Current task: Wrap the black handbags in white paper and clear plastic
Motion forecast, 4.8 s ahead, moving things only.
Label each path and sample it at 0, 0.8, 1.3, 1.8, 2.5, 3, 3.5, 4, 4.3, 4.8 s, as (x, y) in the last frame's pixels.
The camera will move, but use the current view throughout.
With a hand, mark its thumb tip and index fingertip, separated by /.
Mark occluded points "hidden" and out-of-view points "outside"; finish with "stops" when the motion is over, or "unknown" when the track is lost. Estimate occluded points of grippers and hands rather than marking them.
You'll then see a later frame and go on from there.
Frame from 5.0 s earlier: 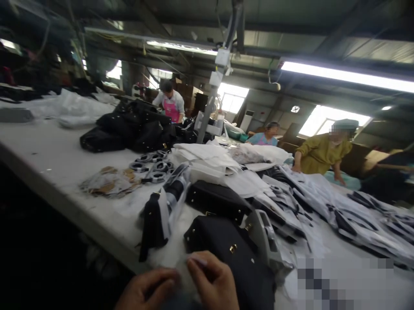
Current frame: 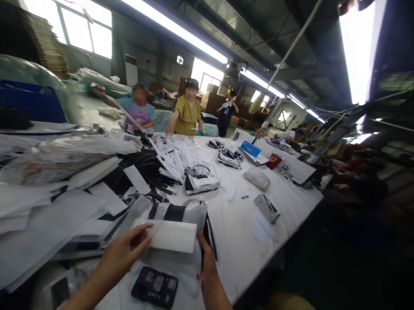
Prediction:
black handbag wrapped in white paper and plastic: (171, 232) (216, 249) (220, 240) (226, 237) (232, 240) (226, 245) (224, 246) (222, 244) (215, 243) (212, 244)
clear plastic strip: hidden hidden (220, 235) (229, 251) hidden hidden hidden hidden hidden hidden
left hand: (150, 236)/(151, 226) (209, 238)/(203, 229) (222, 243)/(219, 249) (231, 242)/(226, 247) (231, 229)/(225, 233) (225, 243)/(221, 246) (222, 236)/(217, 242) (239, 236)/(234, 239) (226, 240)/(222, 231) (226, 262)/(229, 243)
right hand: (200, 229)/(190, 228) (239, 253)/(228, 253) (245, 245)/(242, 245) (224, 259)/(220, 256) (247, 272)/(242, 267) unknown

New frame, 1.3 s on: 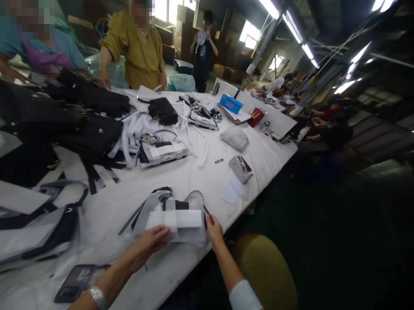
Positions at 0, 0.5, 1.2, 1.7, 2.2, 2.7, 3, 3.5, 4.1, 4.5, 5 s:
black handbag wrapped in white paper and plastic: (173, 219) (179, 216) (184, 220) (181, 222) (177, 226) (173, 226) (169, 222) (166, 223) stops
clear plastic strip: (169, 217) (180, 231) hidden hidden hidden hidden hidden hidden hidden hidden hidden
left hand: (170, 227)/(170, 230) (182, 222)/(178, 227) (183, 209)/(178, 212) (180, 221)/(177, 223) (171, 217)/(168, 222) (196, 212)/(192, 214) (182, 216)/(180, 207) (185, 235)/(189, 217) (174, 234)/(187, 217) (175, 232)/(187, 216) (178, 231)/(187, 216)
right hand: (205, 217)/(205, 215) (173, 242)/(173, 235) (201, 248)/(197, 243) unknown

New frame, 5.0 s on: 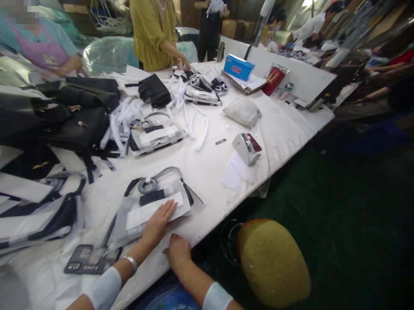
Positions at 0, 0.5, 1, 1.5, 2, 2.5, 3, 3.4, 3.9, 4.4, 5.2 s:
clear plastic strip: hidden hidden (194, 237) (189, 235) (192, 238) (193, 242) (190, 247) (183, 243) (182, 237) (177, 245) (180, 245)
left hand: (168, 218)/(176, 204) (163, 217)/(174, 202) (160, 220)/(174, 204) (163, 218)/(175, 206) (165, 219)/(176, 207) (166, 218)/(175, 205) (168, 218)/(178, 206) stops
right hand: (165, 252)/(170, 241) (191, 235)/(190, 235) (201, 239)/(197, 239) (167, 189)/(166, 191) (199, 228)/(200, 228) (199, 243)/(200, 243) (191, 253)/(196, 255) (186, 251)/(188, 247) (191, 234)/(181, 232) (187, 238)/(178, 243) (190, 239)/(181, 242)

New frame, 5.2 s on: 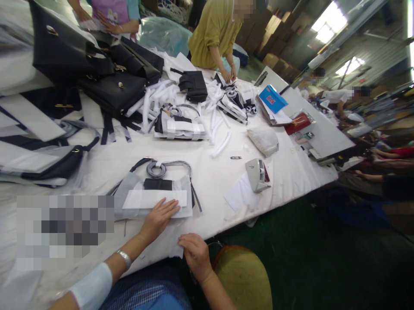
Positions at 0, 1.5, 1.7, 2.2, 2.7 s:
clear plastic strip: (177, 247) (175, 201) (175, 200) (178, 195) (178, 192)
left hand: (169, 214)/(181, 207) (165, 223)/(176, 214) (165, 222)/(175, 208) (166, 224)/(178, 210) (171, 216)/(178, 209)
right hand: (186, 244)/(176, 244) (179, 196)/(177, 198) (178, 195)/(179, 190) (179, 193)/(181, 185) (177, 189)/(181, 180)

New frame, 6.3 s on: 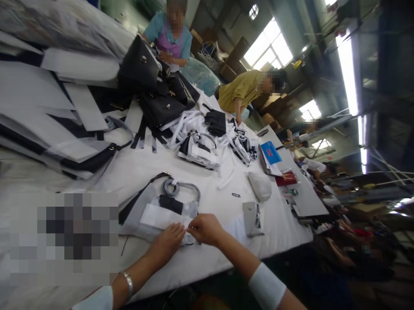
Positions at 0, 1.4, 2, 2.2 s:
clear plastic strip: (186, 224) (185, 213) hidden hidden
left hand: (181, 241)/(187, 232) (175, 241)/(185, 232) stops
right hand: (188, 231)/(188, 230) (183, 204)/(186, 200) (184, 216)/(184, 204) (186, 217)/(186, 204)

